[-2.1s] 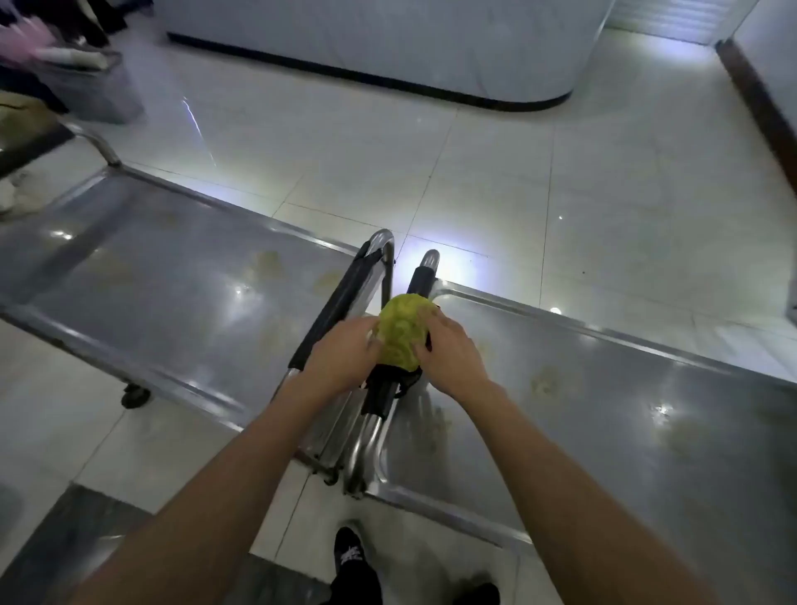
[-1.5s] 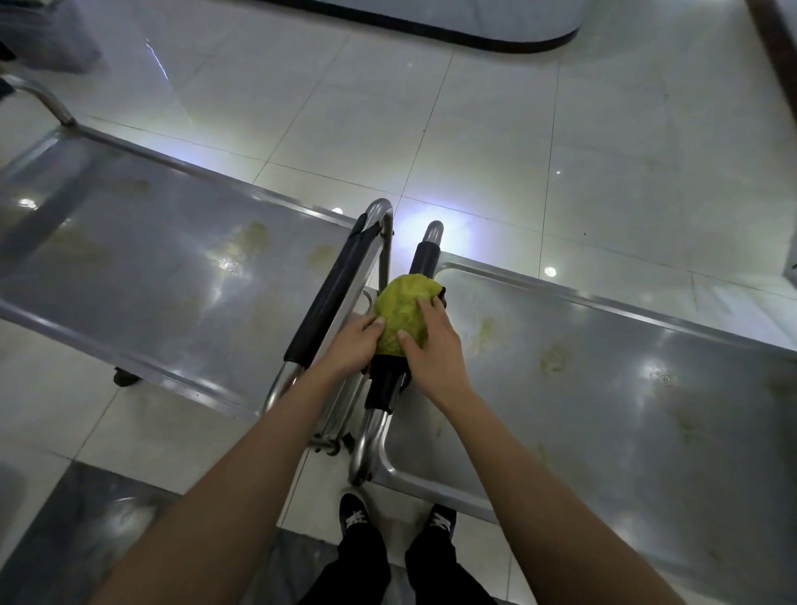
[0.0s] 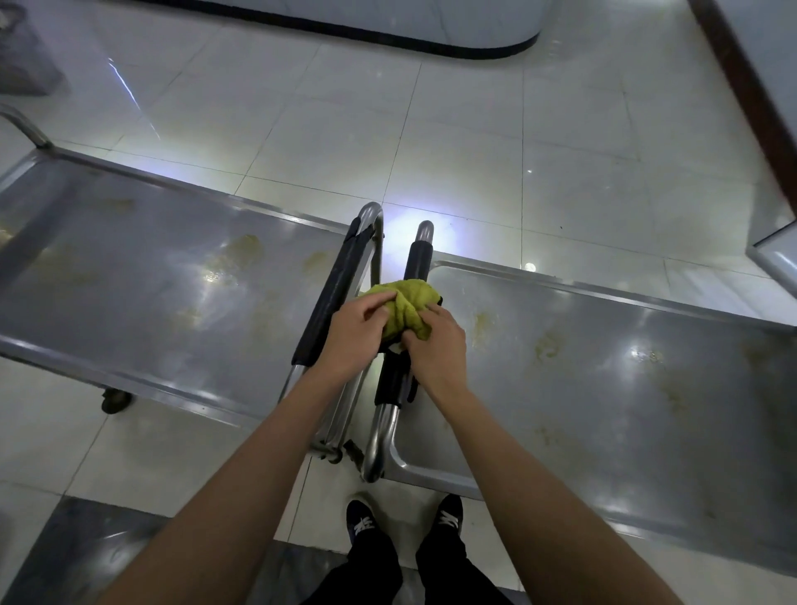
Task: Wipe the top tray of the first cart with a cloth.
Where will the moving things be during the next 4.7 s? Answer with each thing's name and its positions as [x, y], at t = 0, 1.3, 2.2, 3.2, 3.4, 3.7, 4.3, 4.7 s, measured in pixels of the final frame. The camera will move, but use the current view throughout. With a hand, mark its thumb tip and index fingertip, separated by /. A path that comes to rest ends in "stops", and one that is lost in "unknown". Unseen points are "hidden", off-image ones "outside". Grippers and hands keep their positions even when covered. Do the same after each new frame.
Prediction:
yellow-green cloth with black trim: [406, 308] [482, 297] [470, 295] [492, 297] [504, 298] [560, 308] [619, 317] [536, 307]
left hand: [383, 305]/[394, 288] [452, 323]/[450, 317] [440, 341]/[436, 323] [459, 327]/[459, 312] [470, 326]/[459, 310] [490, 330]/[472, 308] [473, 323]/[470, 304] [465, 339]/[454, 310]
right hand: [410, 333]/[403, 330] [479, 315]/[480, 296] [448, 298]/[441, 278] [470, 297]/[471, 275] [484, 300]/[486, 277] [538, 306]/[542, 284] [593, 311]/[600, 291] [511, 308]/[515, 286]

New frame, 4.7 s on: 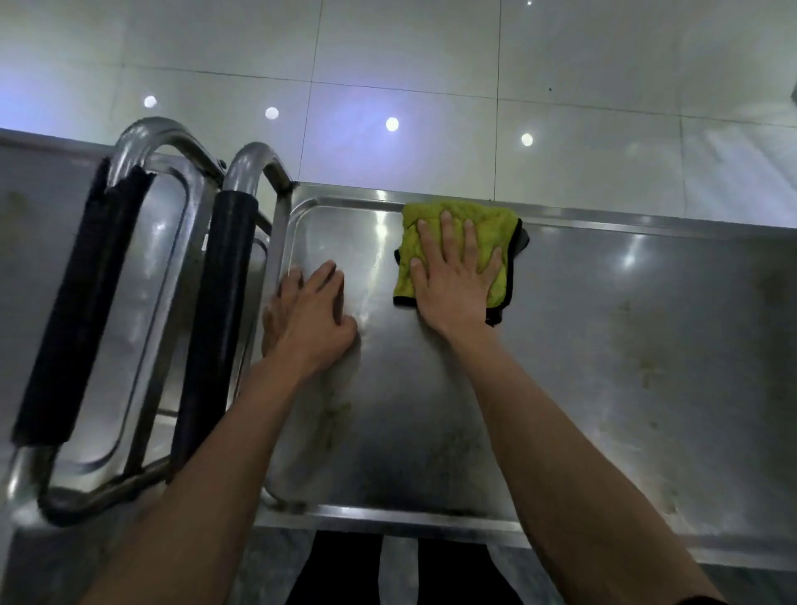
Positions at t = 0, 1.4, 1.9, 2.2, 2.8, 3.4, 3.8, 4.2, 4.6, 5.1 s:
yellow-green cloth with black trim: [458, 254] [585, 311] [494, 319] [429, 317] [339, 318] [529, 355] [596, 364] [515, 384] [446, 390] [358, 401]
left hand: [350, 318]/[337, 273] [348, 351]/[328, 334] [318, 367]/[300, 338] [300, 381]/[276, 351] [305, 396]/[280, 354] [409, 395]/[396, 367] [401, 400]/[393, 357] [390, 401]/[392, 358] [315, 455]/[314, 418] [279, 467]/[267, 427]
right hand: [420, 261]/[428, 223] [545, 313]/[556, 274] [453, 323]/[463, 283] [389, 326]/[396, 285] [304, 337]/[299, 299] [491, 362]/[496, 321] [554, 365]/[565, 325] [473, 387]/[484, 347] [404, 396]/[412, 354] [315, 415]/[320, 370]

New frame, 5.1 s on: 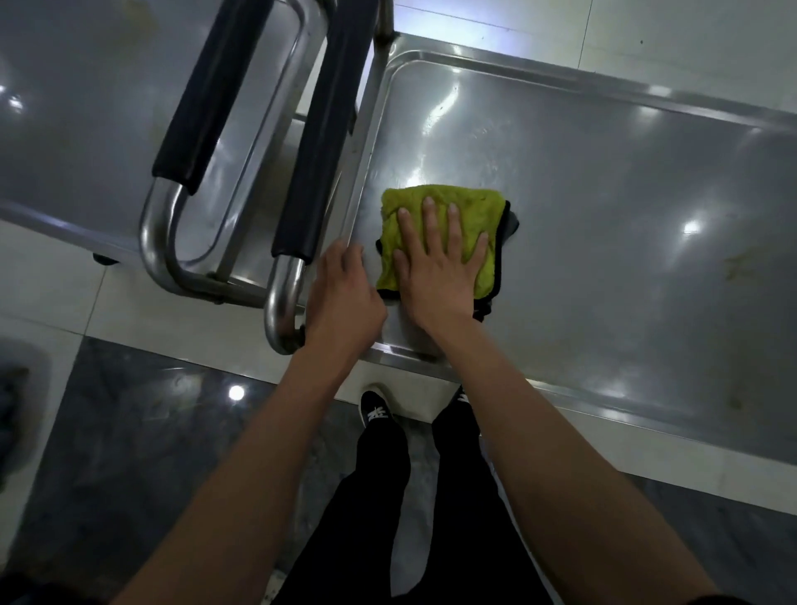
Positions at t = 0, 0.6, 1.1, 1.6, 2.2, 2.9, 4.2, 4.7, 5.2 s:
yellow-green cloth with black trim: [443, 246] [482, 261] [637, 314] [632, 325] [446, 297] [473, 329] [431, 330] [483, 331] [647, 326]
left hand: [364, 287]/[356, 252] [374, 297]/[368, 261] [491, 328]/[487, 289] [472, 326]/[472, 296] [350, 338]/[349, 335] [403, 370]/[397, 350] [344, 378]/[349, 365] [404, 359]/[404, 348] [583, 340]/[570, 318]
right hand: [401, 251]/[410, 212] [444, 269]/[448, 227] [595, 314]/[609, 274] [584, 323]/[599, 283] [404, 301]/[412, 260] [437, 341]/[439, 298] [387, 337]/[395, 293] [446, 336]/[453, 294] [609, 329]/[620, 289]

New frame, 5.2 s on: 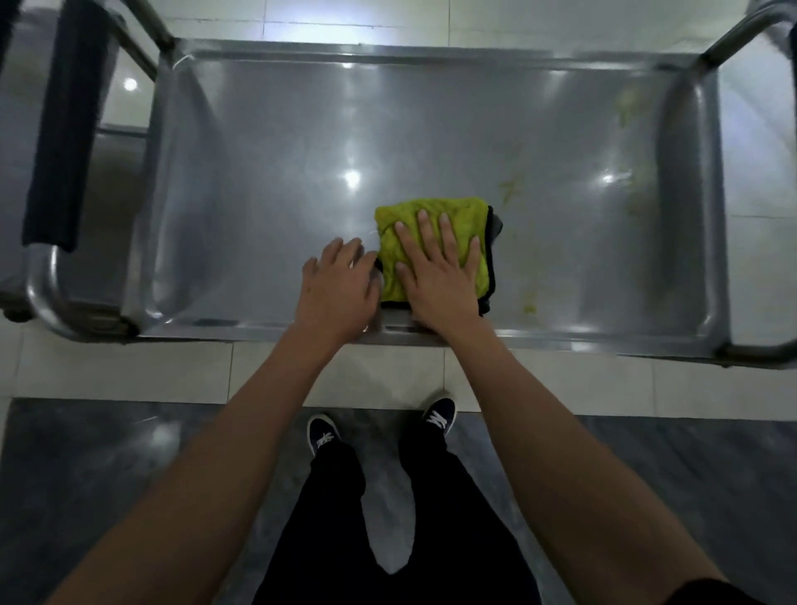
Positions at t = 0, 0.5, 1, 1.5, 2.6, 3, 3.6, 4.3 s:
yellow-green cloth with black trim: [436, 253] [469, 192] [492, 94] [541, 85] [587, 115] [532, 124] [685, 159] [589, 178]
left hand: [372, 275]/[368, 260] [408, 203]/[404, 186] [433, 114]/[429, 105] [489, 110]/[471, 97] [481, 144]/[480, 99] [469, 158]/[464, 118] [503, 187]/[494, 158] [489, 215]/[474, 170]
right hand: [402, 263]/[406, 225] [437, 196]/[442, 160] [461, 97]/[464, 63] [514, 84]/[516, 53] [552, 114]/[560, 80] [499, 124]/[507, 90] [651, 154]/[666, 118] [554, 178]/[563, 145]

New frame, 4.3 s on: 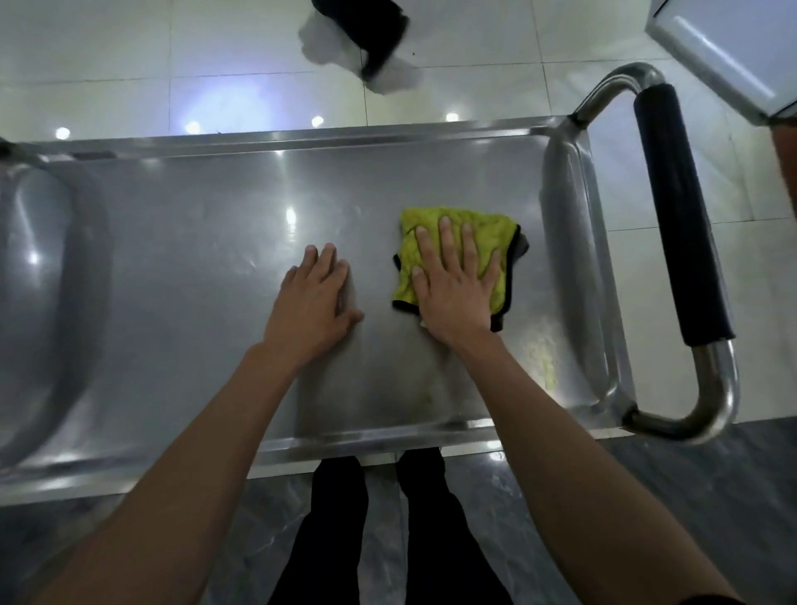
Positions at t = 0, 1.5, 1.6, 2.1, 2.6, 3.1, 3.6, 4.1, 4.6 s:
yellow-green cloth with black trim: [457, 263] [549, 333] [512, 344] [417, 370] [463, 408] [567, 402] [453, 416] [561, 397] [571, 374]
left hand: [359, 312]/[339, 264] [343, 379]/[342, 335] [345, 383]/[341, 330] [329, 413]/[327, 378] [342, 435]/[347, 387] [341, 430]/[347, 386] [342, 440]/[350, 385] [407, 385]/[389, 354] [484, 305]/[481, 269]
right hand: [421, 267]/[427, 229] [510, 333]/[521, 292] [472, 346]/[482, 305] [376, 379]/[383, 336] [430, 426]/[427, 383] [526, 407]/[540, 364] [418, 428]/[424, 384] [521, 396]/[544, 356] [531, 376]/[551, 335]

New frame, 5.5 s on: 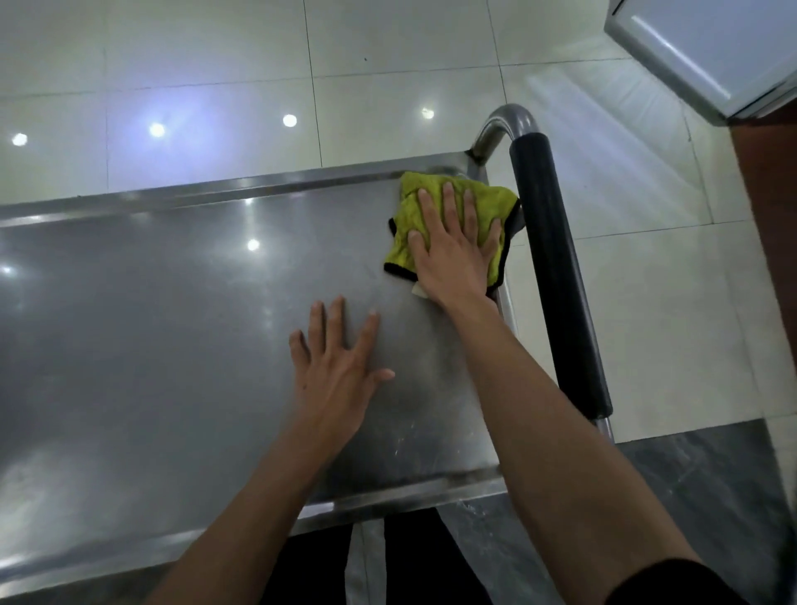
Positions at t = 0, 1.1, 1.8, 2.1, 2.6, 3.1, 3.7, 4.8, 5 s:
yellow-green cloth with black trim: [453, 231] [472, 433] [435, 329] [406, 218] [402, 255] [407, 433] [384, 414] [360, 411] [354, 485]
left hand: [389, 364]/[371, 308] [378, 349]/[357, 291] [358, 327]/[328, 273] [352, 333]/[329, 277] [343, 323]/[331, 271] [328, 340]/[310, 300] [291, 341]/[270, 293] [272, 349]/[272, 292] [245, 373]/[238, 329]
right hand: [417, 232]/[429, 191] [432, 447]/[444, 397] [395, 333]/[402, 291] [365, 221]/[372, 182] [364, 265]/[364, 224] [368, 441]/[376, 395] [345, 420]/[351, 373] [326, 418]/[332, 370] [320, 493]/[327, 446]

